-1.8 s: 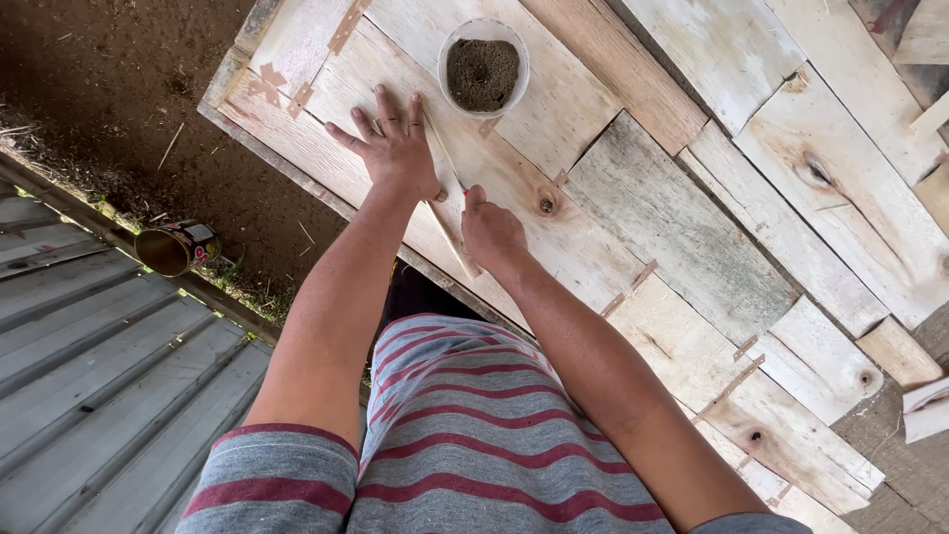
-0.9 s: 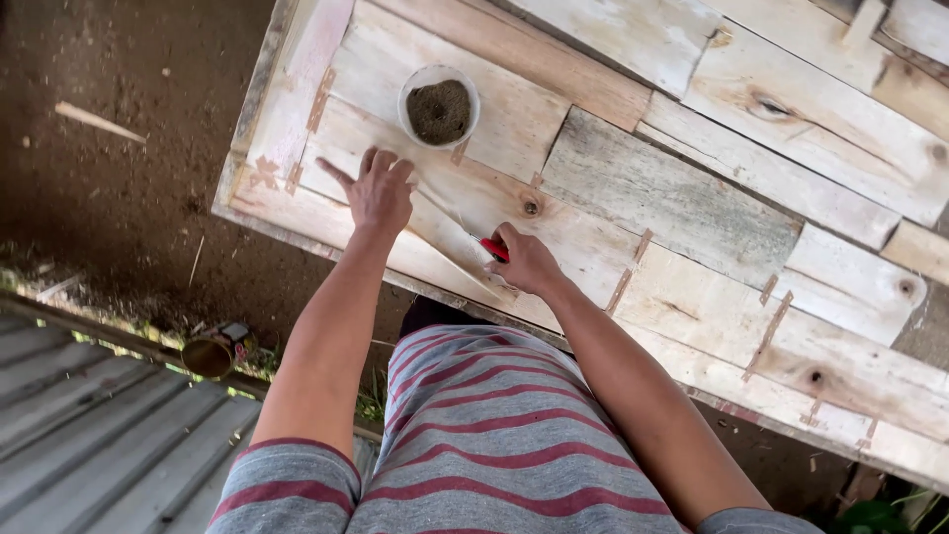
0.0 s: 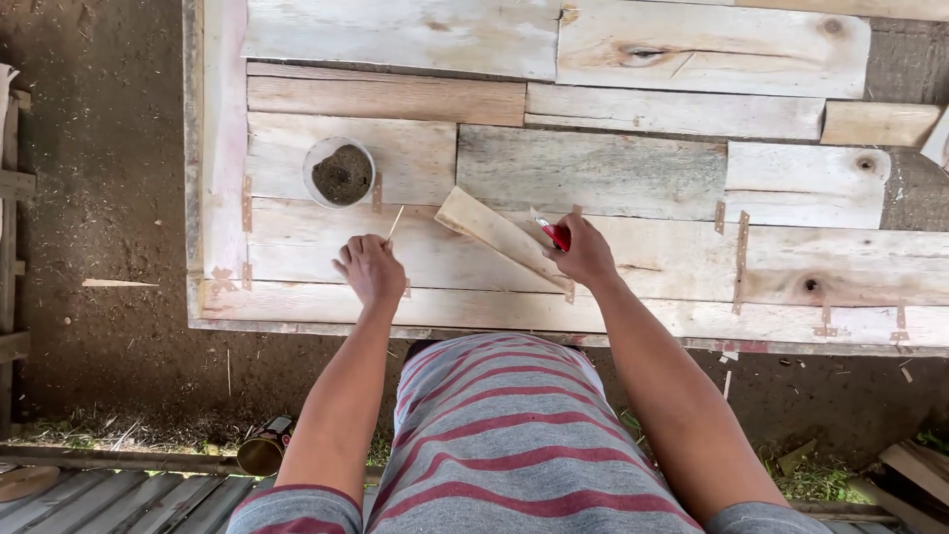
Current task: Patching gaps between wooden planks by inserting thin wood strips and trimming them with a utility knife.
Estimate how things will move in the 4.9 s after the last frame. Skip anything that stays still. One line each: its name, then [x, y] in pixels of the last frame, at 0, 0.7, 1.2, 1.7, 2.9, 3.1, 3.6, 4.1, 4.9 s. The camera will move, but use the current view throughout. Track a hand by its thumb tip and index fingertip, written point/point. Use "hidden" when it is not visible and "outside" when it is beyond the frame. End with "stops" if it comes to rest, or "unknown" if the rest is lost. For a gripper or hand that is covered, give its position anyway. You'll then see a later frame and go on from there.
red utility knife: [556, 234] [609, 217] stops
thin wood sliver: [394, 224] [505, 192] [467, 171] [445, 139] [448, 124] [449, 129] [453, 136] [453, 144] [453, 145]
left hand: [387, 245]/[382, 249] [499, 211]/[497, 209] [435, 163]/[439, 151] [436, 114]/[436, 105] [450, 166]/[447, 118] [451, 168]/[448, 117] [451, 167]/[448, 112] [450, 171]/[449, 114] [450, 175]/[449, 114]
right hand: [545, 254]/[561, 228] [533, 177]/[534, 153] [498, 174]/[499, 171] [449, 167]/[455, 167] [454, 131]/[452, 103] [452, 133]/[446, 100] [456, 138]/[451, 101] [458, 144]/[456, 115] [456, 134]/[465, 114]

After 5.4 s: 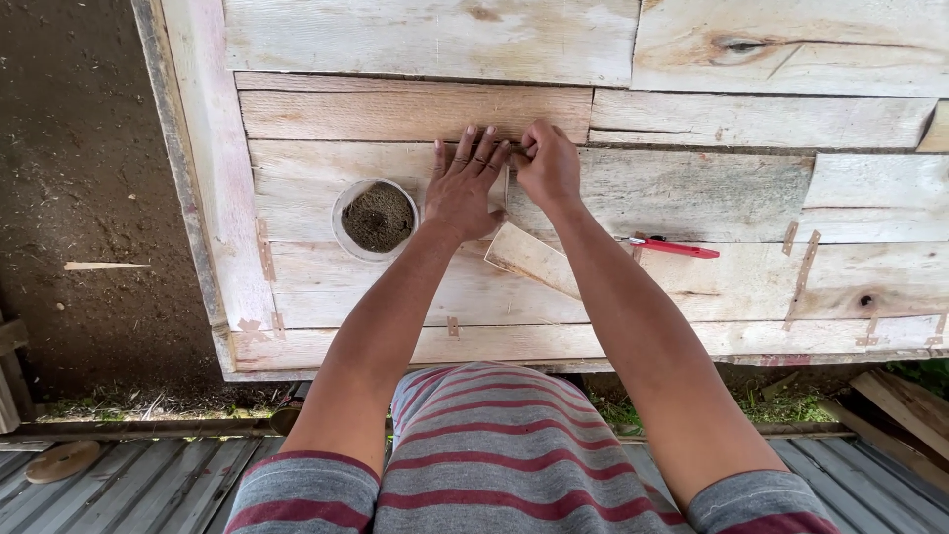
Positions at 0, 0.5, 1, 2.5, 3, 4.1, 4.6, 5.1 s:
tapered curled veneer piece: [538, 261] [538, 261] [538, 261] [557, 273] [547, 291] stops
thin wood sliver: [506, 181] [507, 182] [505, 180] [505, 185] [505, 185] [505, 176] [525, 174] [510, 184]
left hand: [506, 216]/[506, 142] [507, 215]/[507, 144] [505, 214]/[504, 143] [497, 212]/[503, 143] [479, 221]/[491, 187] [472, 225]/[485, 185] [486, 226]/[493, 179] [487, 229]/[494, 173]
right hand: [515, 159]/[525, 147] [515, 191]/[521, 149] [505, 202]/[511, 153] [503, 260]/[515, 230] [508, 232]/[521, 218] [493, 192]/[512, 191] [524, 174]/[531, 177] [515, 181]/[515, 183]

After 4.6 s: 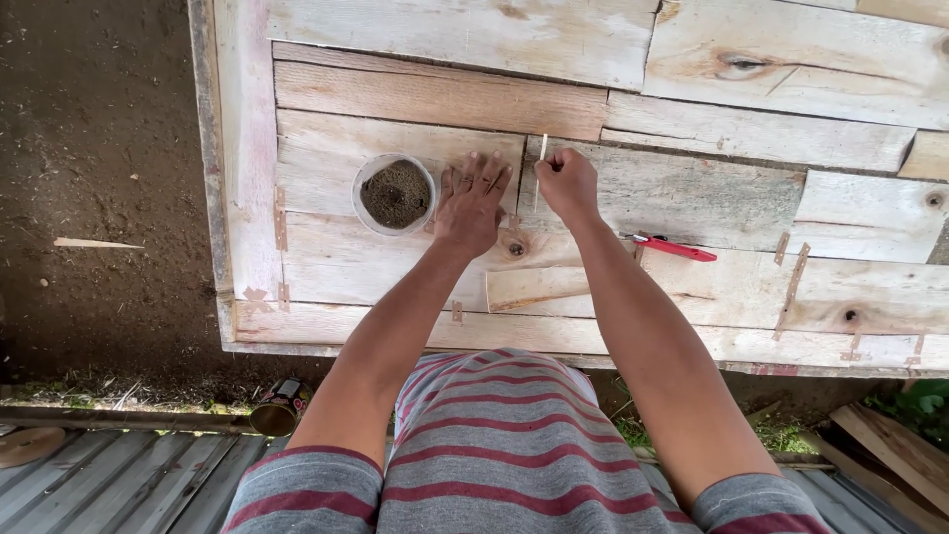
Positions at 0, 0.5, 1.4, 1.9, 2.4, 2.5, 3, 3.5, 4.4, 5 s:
thin wood sliver: [540, 168] [525, 174] [521, 173] [521, 173] [524, 170] [528, 167] [579, 49] outside outside outside
left hand: [500, 214]/[509, 169] [500, 216]/[512, 162] [499, 215]/[524, 177] [499, 215]/[527, 180] [504, 213]/[529, 179] [518, 206]/[532, 175] [568, 46]/[573, 30] outside outside outside
right hand: [539, 166]/[545, 170] [532, 169]/[532, 174] [525, 163]/[536, 165] [525, 166]/[532, 169] [528, 166]/[532, 171] [533, 164]/[536, 171] [610, 13]/[618, 15] outside outside outside

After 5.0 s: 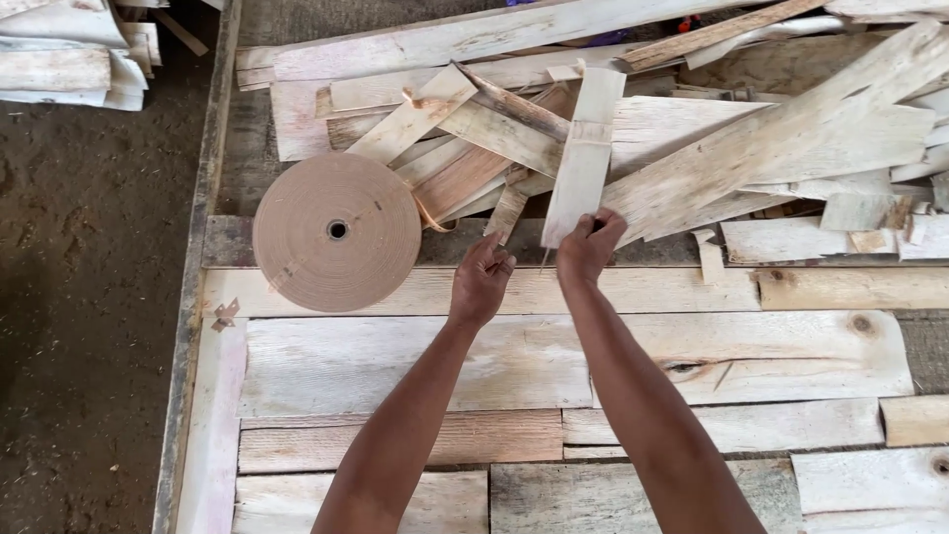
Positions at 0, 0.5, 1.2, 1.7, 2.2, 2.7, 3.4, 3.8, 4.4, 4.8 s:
white veneer strip with tape patch: [584, 156] [636, 129] [616, 113] [596, 159] stops
rectangular speckled veneer strip: [504, 136] [504, 136] [505, 137] [542, 92] [488, 203] [488, 282] [465, 462] outside outside outside
long wide veneer sheet: [771, 133] [787, 148] [787, 148] [787, 148] [787, 148] [787, 148] hidden hidden hidden hidden
left hand: [511, 259]/[499, 231] [462, 251]/[446, 226] [483, 265]/[461, 236] [480, 265]/[462, 233] [508, 243]/[476, 208] [501, 306]/[481, 272] [480, 507]/[478, 489] outside outside/[458, 524] [472, 526]/[463, 514]
right hand: [589, 214]/[601, 213] [645, 185]/[642, 191] [559, 187]/[559, 157] [597, 171]/[591, 172] [513, 287]/[497, 292] [524, 361]/[506, 363] [540, 528]/[533, 527] outside outside outside

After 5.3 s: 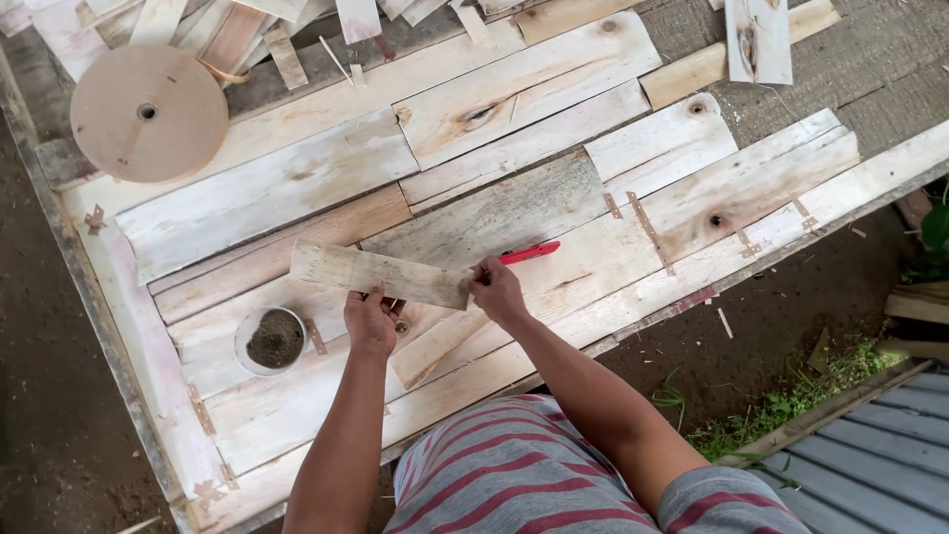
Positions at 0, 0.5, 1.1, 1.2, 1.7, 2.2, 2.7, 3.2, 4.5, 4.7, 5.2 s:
red utility knife: [525, 254] [525, 254] [525, 254] [525, 254] [525, 254] [523, 263] [518, 247] [516, 263] [507, 256] [506, 267] [525, 255]
tapered curled veneer piece: [440, 341] [440, 341] [434, 334] [423, 320] [386, 262] stops
rectangular speckled veneer strip: [381, 274] [337, 383] [331, 429] [330, 424] [338, 400] [377, 434] [396, 434] [462, 333] [479, 293] stops
left hand: [378, 279]/[371, 281] [346, 391]/[341, 393] [339, 438]/[335, 441] [338, 435]/[334, 439] [345, 408]/[341, 410] [385, 441]/[382, 443] [405, 441]/[395, 441] [469, 347]/[466, 336] [479, 300]/[480, 297] [477, 299]/[478, 295] [477, 305]/[477, 305]
right hand: [466, 280]/[474, 277] [461, 302]/[459, 292] [450, 324]/[451, 314] [443, 317]/[446, 309] [474, 276]/[468, 247] [497, 272]/[494, 262] [506, 255]/[513, 247] [506, 282]/[520, 275] [504, 270]/[510, 260] [507, 279]/[509, 264] [511, 274]/[523, 265]

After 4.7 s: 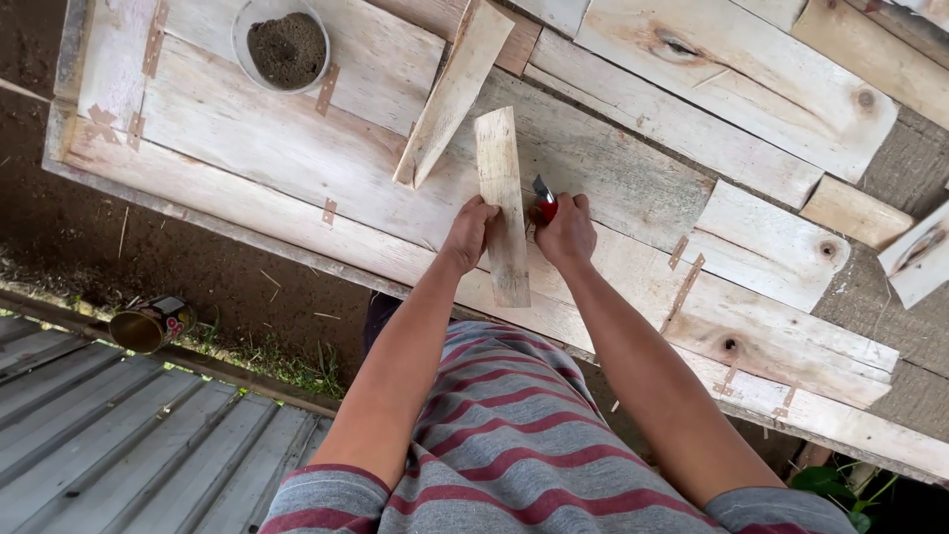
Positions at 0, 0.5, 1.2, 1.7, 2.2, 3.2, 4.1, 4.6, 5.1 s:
red utility knife: [546, 209] [572, 217] [534, 217] [432, 264] [429, 263] [425, 277] [417, 259] [331, 260] [319, 261]
rectangular speckled veneer strip: [503, 206] [498, 209] [424, 230] [379, 246] [369, 249] [363, 265] [359, 289] [364, 297] [373, 296]
left hand: [498, 210]/[502, 207] [492, 215]/[492, 214] [418, 239]/[418, 231] [374, 242]/[367, 226] [372, 247]/[350, 243] [306, 243]/[295, 227] [307, 265]/[306, 269] [313, 262]/[305, 267] [320, 266]/[313, 270]
right hand: [538, 220]/[553, 209] [546, 220]/[563, 223] [517, 215]/[535, 215] [388, 270]/[393, 244] [394, 264]/[394, 250] [391, 288]/[389, 271] [388, 250]/[396, 244] [311, 270]/[327, 257] [314, 271]/[326, 260]

